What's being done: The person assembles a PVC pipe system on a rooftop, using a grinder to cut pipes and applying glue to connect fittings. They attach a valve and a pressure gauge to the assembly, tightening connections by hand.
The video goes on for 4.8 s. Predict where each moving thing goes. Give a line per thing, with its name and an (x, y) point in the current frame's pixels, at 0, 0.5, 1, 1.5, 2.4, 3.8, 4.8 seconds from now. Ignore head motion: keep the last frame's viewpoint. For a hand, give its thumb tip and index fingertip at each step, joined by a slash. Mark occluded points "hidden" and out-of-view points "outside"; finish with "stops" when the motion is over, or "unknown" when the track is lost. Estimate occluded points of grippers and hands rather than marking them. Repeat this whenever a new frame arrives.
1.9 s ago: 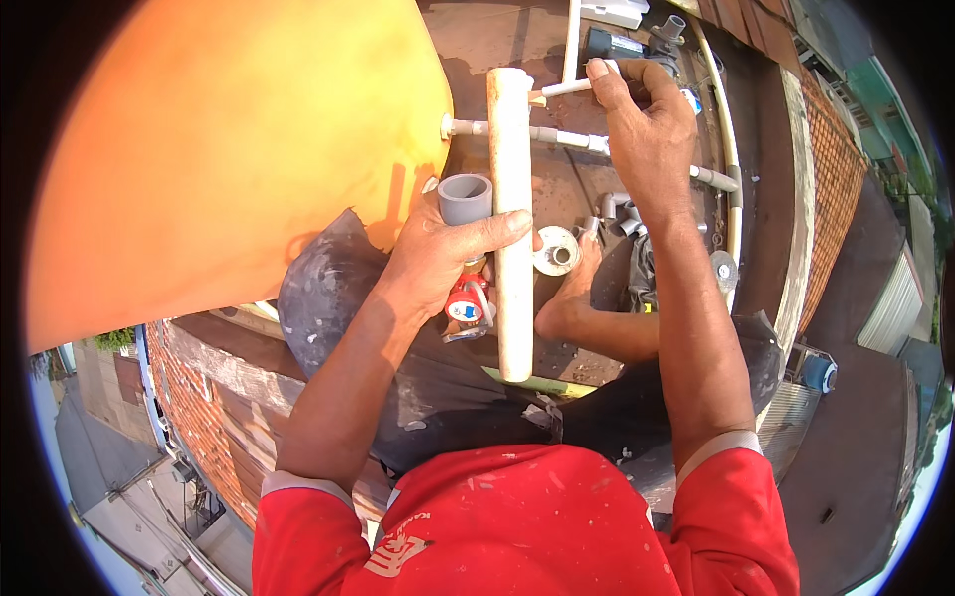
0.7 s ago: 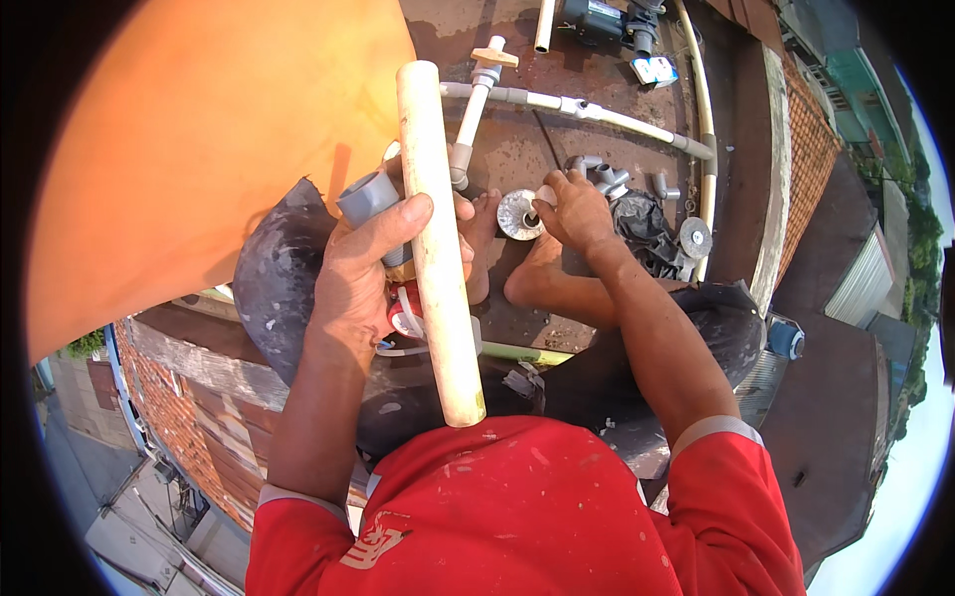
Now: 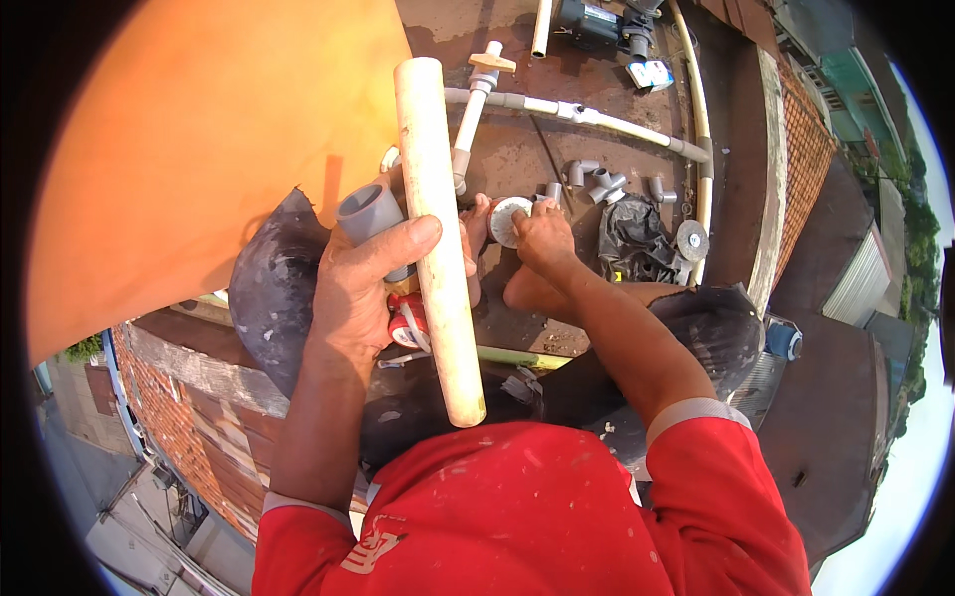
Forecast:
cream PVC pipe length: (440, 246) (451, 254) (459, 257) (449, 252) (388, 268) (529, 123) (475, 81)
brass and red valve with grey fittings: (395, 280) (404, 276) (417, 266) (408, 270) (436, 320) (483, 169) (434, 131)
white glue cap with brush: (524, 221) (564, 217) (545, 104) (535, 95) (511, 92) (661, 44) (522, 217)
left hand: (431, 220)/(443, 172) (442, 212)/(447, 174) (448, 222)/(461, 190) (431, 219)/(450, 171) (334, 247)/(436, 149) (497, 172)/(498, 116) (429, 138)/(460, 58)
right hand: (526, 226)/(525, 216) (562, 206)/(567, 210) (568, 95)/(545, 95) (549, 84)/(533, 84) (529, 66)/(509, 79) (660, 32)/(661, 34) (520, 229)/(529, 212)

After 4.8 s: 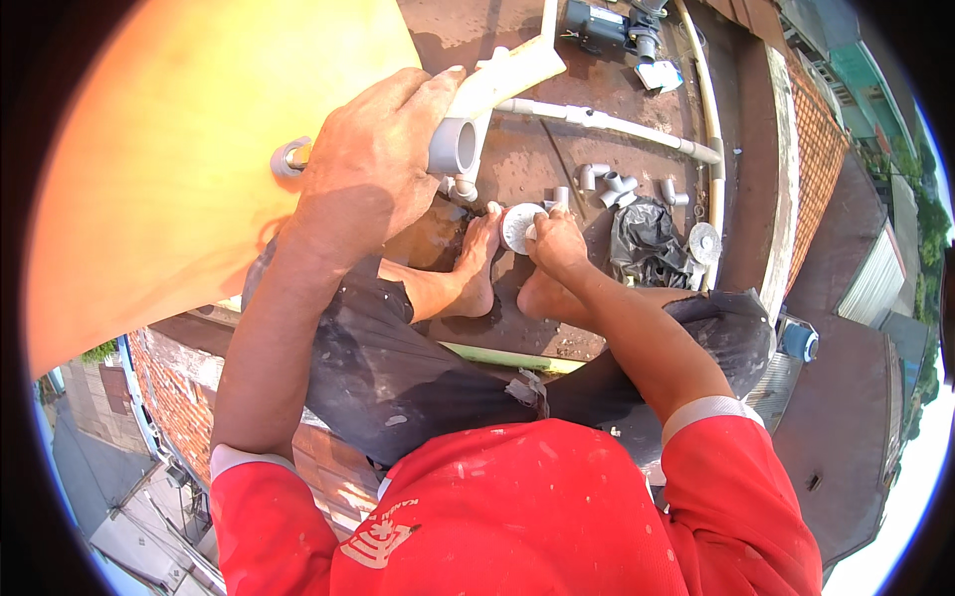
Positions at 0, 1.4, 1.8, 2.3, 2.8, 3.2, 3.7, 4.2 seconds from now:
cream PVC pipe length: (477, 97) (520, 84) (519, 76) (532, 86) (516, 81) (515, 67) (521, 71) (516, 76)
brass and red valve with grey fittings: (439, 148) (466, 123) (463, 129) (475, 134) (466, 124) stops
white glue cap with brush: (534, 229) (595, 124) (579, 155) (551, 155) (615, 176) (552, 227) (534, 238) (554, 233)
left hand: (434, 154)/(461, 74) (476, 128)/(499, 71) (471, 135)/(499, 62) (480, 146)/(515, 72) (467, 132)/(500, 62) (458, 118)/(484, 53) (466, 130)/(485, 58) (455, 128)/(488, 64)
right hand: (532, 241)/(541, 224) (614, 157)/(612, 104) (597, 169)/(590, 145) (601, 216)/(585, 139) (618, 189)/(618, 168) (552, 232)/(558, 214) (540, 243)/(541, 233) (561, 235)/(568, 233)

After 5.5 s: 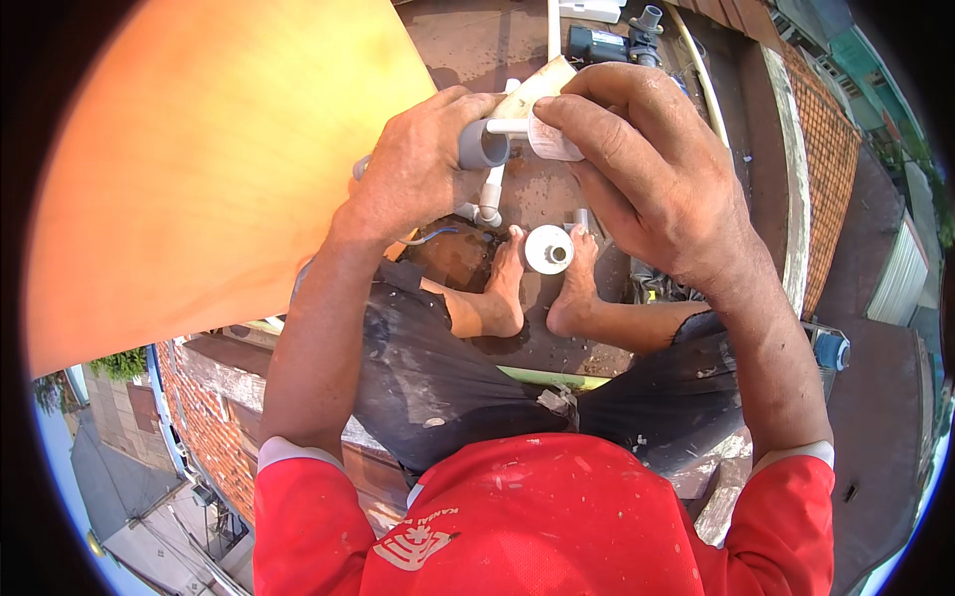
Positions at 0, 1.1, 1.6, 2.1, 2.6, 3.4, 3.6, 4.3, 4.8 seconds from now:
cream PVC pipe length: (522, 95) (508, 91) (508, 117) (524, 128) (605, 170) (645, 188) (650, 179) (651, 168) (627, 177)
brass and red valve with grey fittings: (475, 146) (472, 128) (469, 141) (467, 121) (463, 134) (439, 113) (447, 129) (467, 136) (501, 7)
white glue cap with brush: (545, 133) (578, 238) (557, 253) stops
left hand: (491, 160)/(502, 101) (494, 135)/(486, 86) (512, 160)/(485, 105) (528, 132)/(514, 97) (488, 152)/(471, 133) (484, 136)/(506, 113) (497, 146)/(520, 120) (523, 154)/(539, 138) (549, 80)/(589, 56)
right hand: (580, 158)/(548, 105) (582, 246)/(588, 223) (554, 265)/(565, 245) (562, 147)/(527, 144) (668, 224)/(678, 179) (671, 223)/(693, 212) (681, 209)/(708, 199) (672, 185)/(700, 186) (625, 228)/(632, 200)

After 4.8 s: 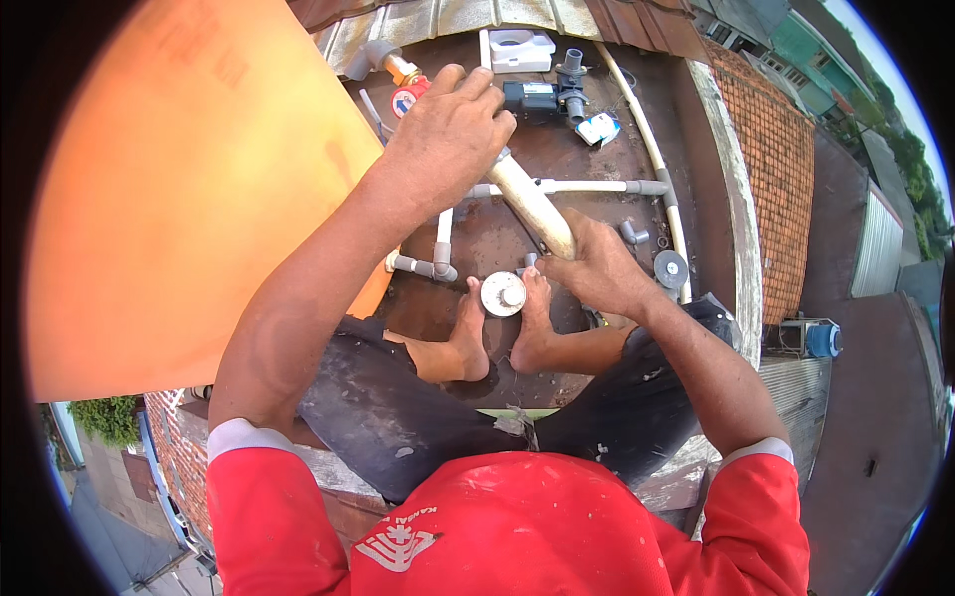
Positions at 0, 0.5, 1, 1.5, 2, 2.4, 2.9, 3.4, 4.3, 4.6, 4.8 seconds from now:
cream PVC pipe length: (543, 218) (545, 244) (527, 230) (545, 232) (560, 244) (602, 252) (591, 231) stops
brass and red valve with grey fittings: (413, 92) (590, 74) (630, 114) (625, 162) (642, 204) (678, 246) stops
cordless angle grinder: (671, 280) (671, 280) (671, 280) (671, 280) (674, 301) (684, 281) (670, 258) (663, 263) stops
left hand: (460, 148)/(490, 120) (572, 211)/(566, 223) (568, 186)/(558, 211) (572, 204)/(565, 228) (588, 229)/(577, 245) (622, 258)/(611, 256) (607, 246)/(601, 232) (592, 238)/(591, 229) stops
right hand: (546, 262)/(553, 237) (513, 243)/(516, 238) (739, 307)/(744, 290) (658, 344)/(675, 342) (660, 345)/(662, 341) (667, 348)/(683, 339) (643, 327)/(660, 320) (631, 324)/(653, 323) (631, 318)/(653, 319) stops

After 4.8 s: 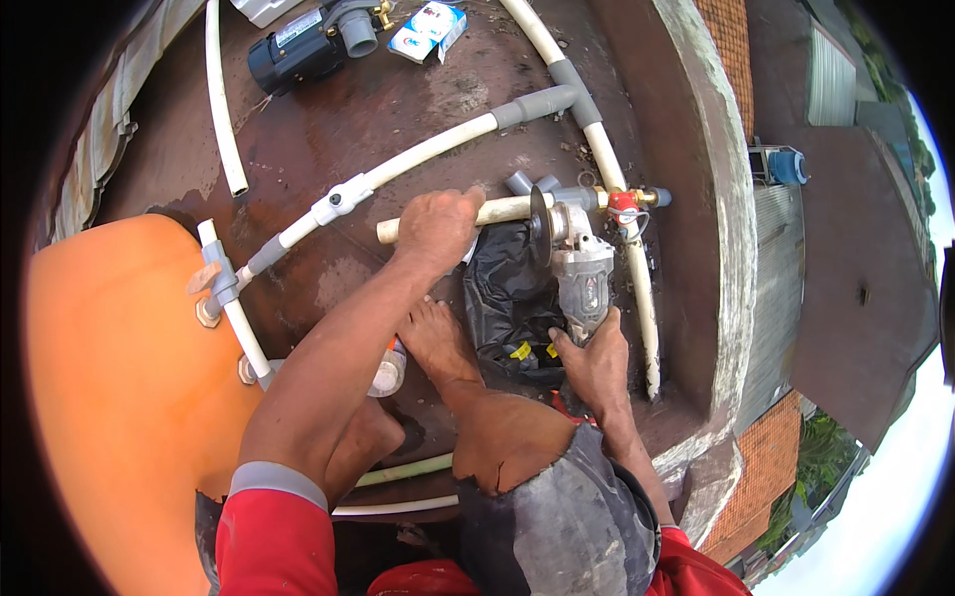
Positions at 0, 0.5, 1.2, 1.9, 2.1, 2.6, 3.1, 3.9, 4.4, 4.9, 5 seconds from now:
brass and red valve with grey fittings: (615, 198) (616, 200) (616, 194) (614, 191) (614, 189) (613, 181) (610, 182) (611, 179) (596, 189) stops
cordless angle grinder: (583, 298) (576, 291) (568, 297) (564, 290) (562, 288) (562, 289) (562, 295) (562, 294) (558, 313) (551, 308) (546, 305)
left hand: (468, 218)/(466, 210) (469, 219)/(465, 208) (485, 231)/(472, 211) (487, 226)/(473, 208) (490, 229)/(473, 209) (491, 231)/(475, 206) (492, 225)/(475, 208) (495, 232)/(480, 210) (483, 248)/(468, 245) (477, 257)/(463, 247) (476, 254)/(464, 244)

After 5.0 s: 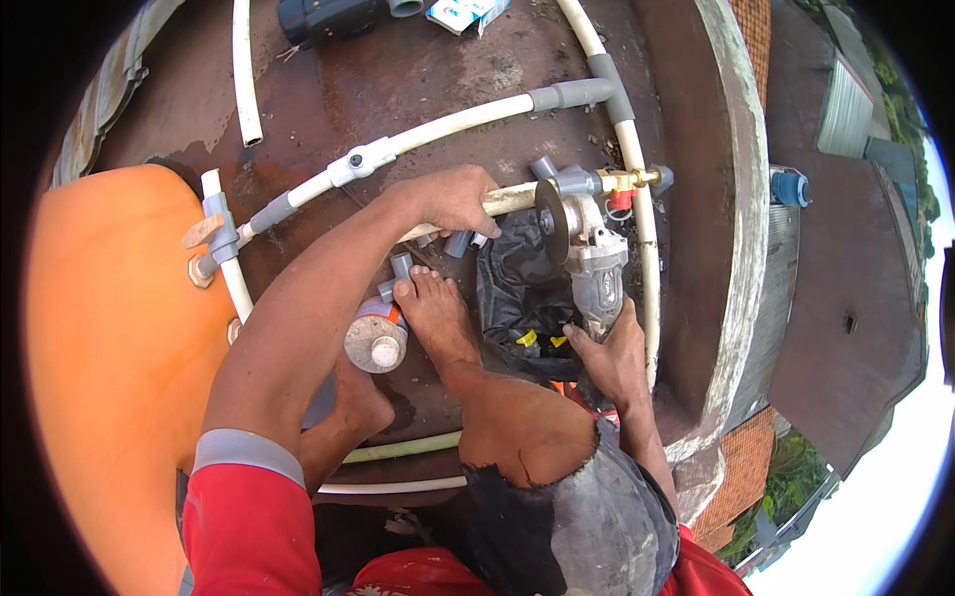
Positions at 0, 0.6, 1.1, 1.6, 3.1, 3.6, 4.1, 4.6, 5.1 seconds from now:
cream PVC pipe length: (475, 209) (472, 211) (473, 214) (467, 216) (438, 62) stops
brass and red valve with grey fittings: (616, 182) (617, 183) (620, 189) (619, 192) (636, 180) (614, 88) (418, 230) (425, 311) (509, 416)
cordless angle grinder: (597, 292) (595, 288) (595, 284) (593, 280) (614, 349) (606, 322) (604, 300) (599, 278) (662, 303)
left hand: (494, 234)/(482, 222) (494, 235)/(483, 220) (490, 229)/(484, 210) (478, 217)/(483, 205) (592, 158)/(586, 149) outside (304, 115)/(269, 133) (294, 250)/(259, 253) (447, 367)/(408, 358)
right hand: (571, 328)/(609, 307) (568, 322)/(606, 301) (566, 319)/(605, 301) (566, 315)/(604, 298) (600, 375)/(599, 365) (597, 348)/(598, 339) (598, 326)/(598, 319) (594, 304)/(595, 297) (564, 311)/(598, 240)

